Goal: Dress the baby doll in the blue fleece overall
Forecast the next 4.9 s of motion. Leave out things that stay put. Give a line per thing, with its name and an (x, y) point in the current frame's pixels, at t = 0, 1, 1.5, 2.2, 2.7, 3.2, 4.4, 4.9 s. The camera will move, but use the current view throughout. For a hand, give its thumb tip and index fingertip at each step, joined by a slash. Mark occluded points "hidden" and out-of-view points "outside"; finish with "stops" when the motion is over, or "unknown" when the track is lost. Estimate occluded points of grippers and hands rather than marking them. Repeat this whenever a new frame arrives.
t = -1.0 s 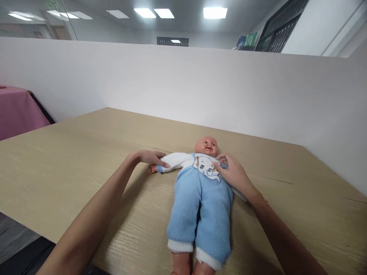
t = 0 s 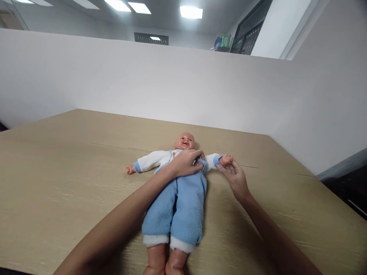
left hand: (201, 164)/(203, 161) (199, 157)/(195, 159) (195, 150)/(193, 151) (195, 155)/(196, 152) (196, 153)/(195, 149) (165, 160)/(164, 158) (158, 162)/(159, 166) (161, 162)/(160, 167)
right hand: (217, 166)/(221, 158) (208, 161)/(208, 163) (203, 154)/(196, 161) (218, 172)/(216, 167) (222, 178)/(225, 169) (208, 177)/(206, 170) (199, 174)/(202, 169) (210, 175)/(211, 167)

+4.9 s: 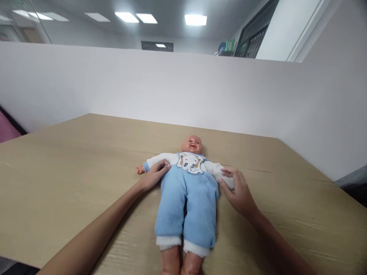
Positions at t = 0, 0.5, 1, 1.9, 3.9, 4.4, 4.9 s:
baby doll in blue fleece overall: (189, 183) (188, 182) (188, 182) (181, 171) (161, 160) (168, 162) (175, 163)
left hand: (171, 164)/(170, 169) (172, 163)/(168, 170) (221, 180)/(222, 165) (184, 138)/(189, 139) unknown
right hand: (221, 179)/(222, 170) (228, 186)/(230, 175) (230, 180)/(237, 167) (198, 164)/(194, 162) (177, 170)/(176, 168) (186, 173)/(185, 168) (216, 183)/(216, 183)

